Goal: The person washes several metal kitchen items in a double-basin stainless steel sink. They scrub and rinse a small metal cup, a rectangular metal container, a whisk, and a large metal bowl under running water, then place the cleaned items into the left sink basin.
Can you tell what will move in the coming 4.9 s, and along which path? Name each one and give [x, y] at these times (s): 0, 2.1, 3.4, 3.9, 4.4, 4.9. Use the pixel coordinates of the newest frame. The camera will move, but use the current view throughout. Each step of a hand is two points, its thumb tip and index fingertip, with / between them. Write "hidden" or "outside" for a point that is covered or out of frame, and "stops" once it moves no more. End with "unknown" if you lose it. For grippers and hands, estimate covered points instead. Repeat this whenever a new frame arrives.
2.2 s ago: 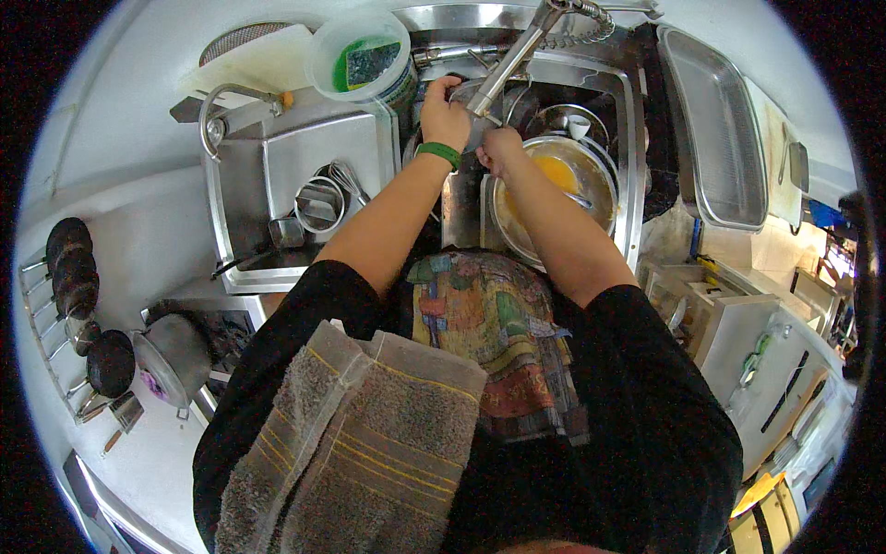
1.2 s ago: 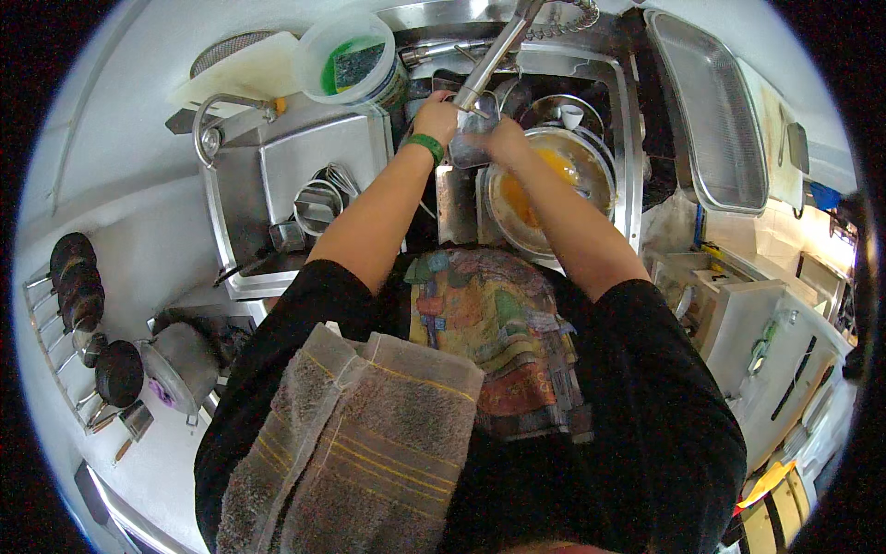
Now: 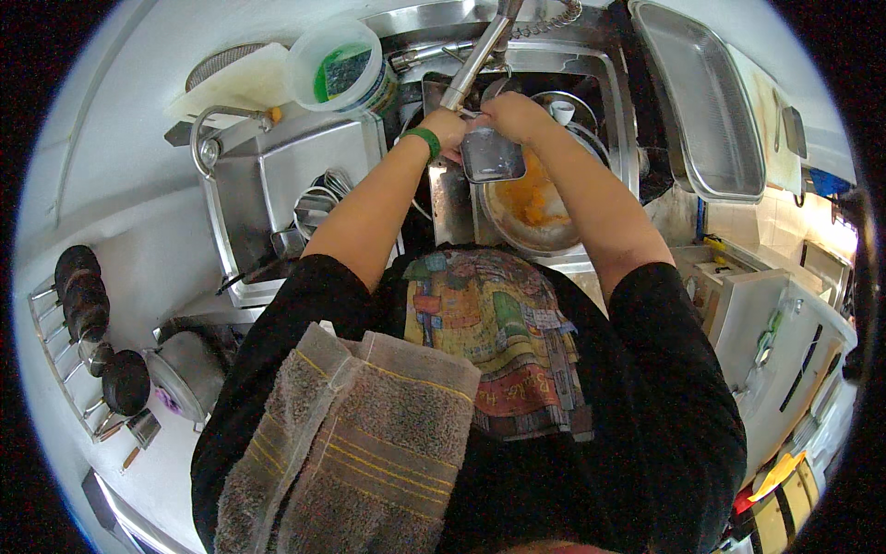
small rectangular metal container: [491, 151] [426, 117] [309, 224] stops
clear plastic lid: hidden hidden hidden hidden [527, 155] [554, 142]
left hand: [474, 133]/[467, 134] [396, 128]/[387, 112] [304, 251]/[297, 244] [324, 310]/[319, 305] [349, 293]/[344, 291] [339, 280]/[337, 280]
right hand: [483, 120]/[490, 114] [454, 125]/[463, 120] [552, 211]/[551, 187] [530, 214]/[517, 174] [536, 174]/[534, 155] [564, 146]/[566, 139]

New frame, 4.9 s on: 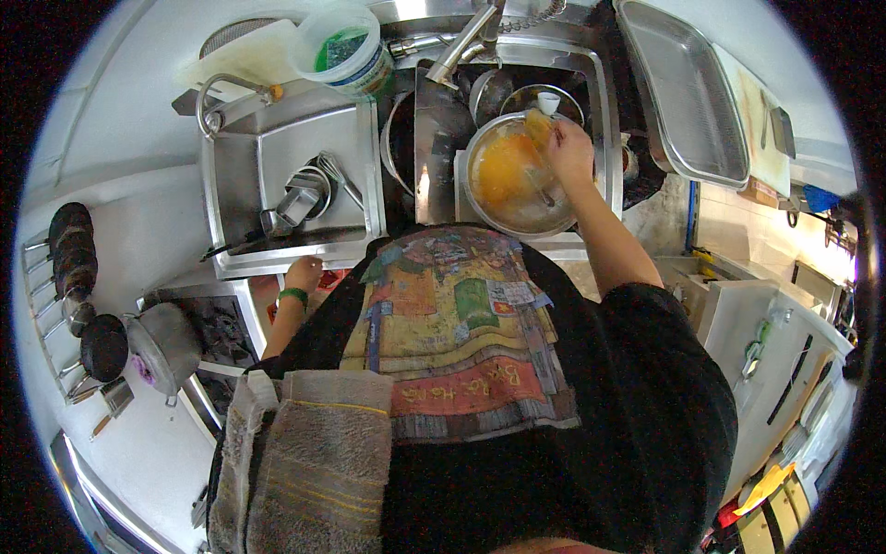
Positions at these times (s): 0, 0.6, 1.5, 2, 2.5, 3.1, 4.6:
clear plastic lid: [540, 132] [471, 87] [431, 79] [450, 94] [430, 126] [450, 119] [450, 115]
left hand: [321, 259]/[320, 260] [437, 81]/[451, 79] [410, 68]/[438, 72] [443, 97]/[448, 85] [421, 88]/[428, 89] [456, 104]/[465, 85] [421, 91]/[436, 90]
right hand: [549, 135]/[552, 129] [469, 116]/[461, 97] [420, 85]/[428, 63] [465, 77]/[475, 73] [445, 78]/[446, 84] [464, 81]/[468, 81] [463, 76]/[470, 75]

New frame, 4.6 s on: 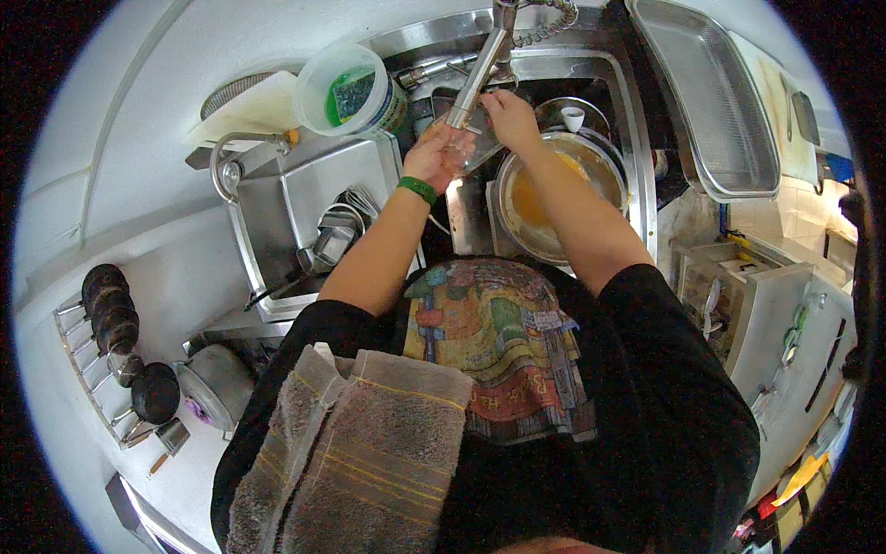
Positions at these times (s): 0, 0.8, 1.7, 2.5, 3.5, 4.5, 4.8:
clear plastic lid: [472, 137] [539, 123] [330, 245] [313, 194] stops
clear plastic lid: hidden hidden [562, 192] [495, 121] [513, 129] [503, 122] [446, 110]
left hand: [440, 123]/[455, 118] [494, 94]/[499, 116] [316, 263]/[317, 262] [410, 191]/[421, 184] [484, 106]/[489, 114] [480, 114]/[486, 115] [424, 104]/[445, 94]
right hand: [481, 101]/[487, 97] [580, 117]/[571, 119] [553, 204]/[576, 180] [520, 142]/[511, 121] [528, 142]/[527, 145] [527, 118]/[527, 114] [434, 134]/[438, 102]

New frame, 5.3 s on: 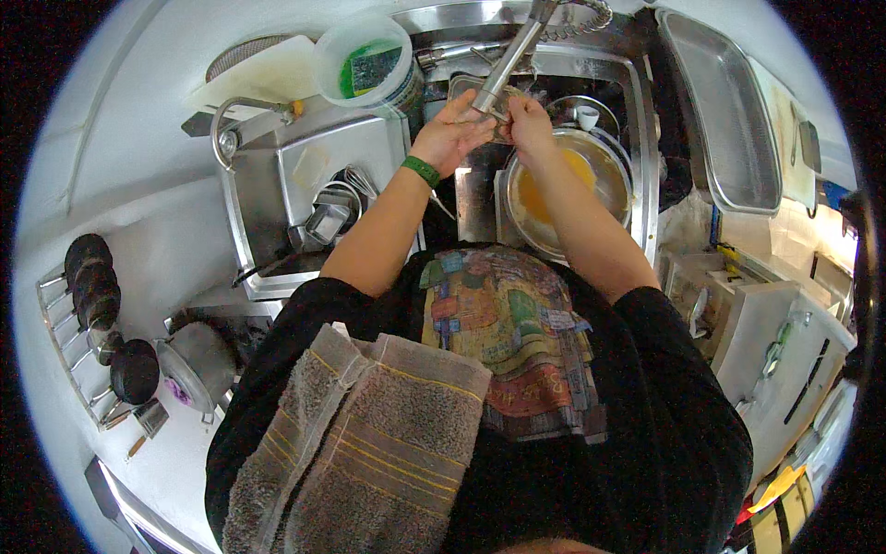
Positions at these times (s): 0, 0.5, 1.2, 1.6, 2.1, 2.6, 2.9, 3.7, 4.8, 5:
clear plastic lid: [485, 108] [457, 94] [327, 217] stops
metal spoon: hidden hidden [558, 169] [522, 148] [486, 124] [516, 111] [522, 128] [489, 126] [326, 216] [326, 215]
left hand: [474, 120]/[473, 95] [455, 91]/[474, 90] [330, 239]/[324, 224] [353, 246]/[344, 229] [395, 194]/[402, 196] [529, 91]/[539, 94] [530, 82]/[536, 89] [502, 119]/[500, 110] [322, 233]/[321, 230] [322, 234]/[321, 227]
right hand: [511, 99]/[506, 98] [454, 120]/[460, 100] [554, 207]/[559, 205] [533, 169]/[525, 169] [509, 126]/[500, 126] [525, 131]/[520, 141] [542, 146]/[535, 153] [496, 128]/[490, 138] [611, 226]/[630, 232] [613, 224]/[625, 229]

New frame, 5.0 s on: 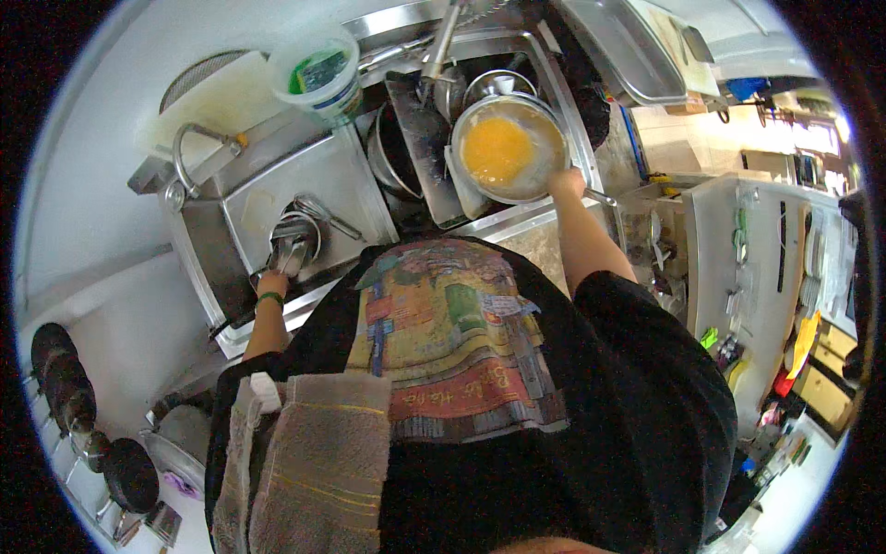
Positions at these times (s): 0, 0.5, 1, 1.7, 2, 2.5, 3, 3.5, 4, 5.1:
large metal bowl: [509, 148] [516, 149] [450, 144] [484, 111] [490, 91] [484, 107] [503, 91] [523, 103] [463, 121] [452, 118]
left hand: [283, 277]/[281, 272] [296, 250]/[293, 247] [402, 109]/[399, 107] [441, 106]/[446, 76] [502, 142]/[493, 135] [461, 137]/[452, 112] [448, 99]/[453, 100] [432, 95]/[423, 92] [422, 154]/[423, 152] [427, 151]/[429, 153]
right hand: [555, 175]/[567, 176] [565, 163]/[565, 160] [511, 134]/[506, 132] [540, 112]/[537, 110] [542, 93]/[544, 89] [541, 104]/[543, 96] [554, 107]/[559, 95] [571, 128]/[569, 126] [522, 122]/[525, 118] [385, 96]/[384, 100]

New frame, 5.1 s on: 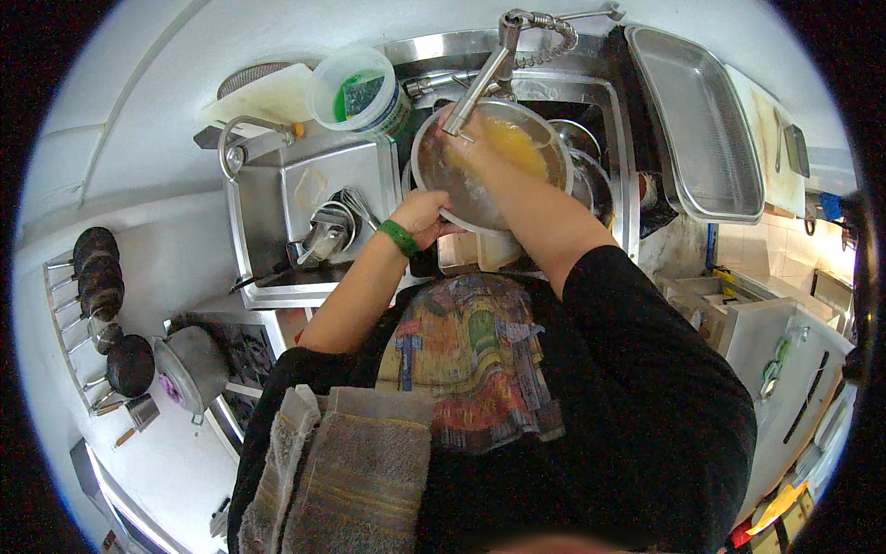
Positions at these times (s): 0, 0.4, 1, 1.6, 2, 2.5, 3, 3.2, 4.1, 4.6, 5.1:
large metal bowl: [491, 165] [497, 160] [473, 166] [501, 146] [504, 157] [507, 154] [515, 157] [508, 157] [507, 152] [495, 160] [503, 188]
left hand: [449, 198]/[453, 199] [454, 194]/[456, 194] [442, 199]/[442, 191] [464, 187]/[468, 186] [465, 192]/[471, 185] [464, 189]/[471, 188] [467, 193]/[472, 193] [459, 196]/[469, 194] [462, 188]/[470, 184] [455, 194]/[457, 183] [464, 217]/[470, 210]
right hand: [436, 123]/[436, 126] [438, 134]/[435, 139] [488, 160]/[483, 143] [474, 160]/[490, 141] [480, 169]/[484, 151] [456, 145]/[455, 135] [465, 129]/[455, 139] [451, 145]/[444, 155] [462, 185]/[470, 195] [523, 168]/[527, 159] [447, 126]/[459, 125]

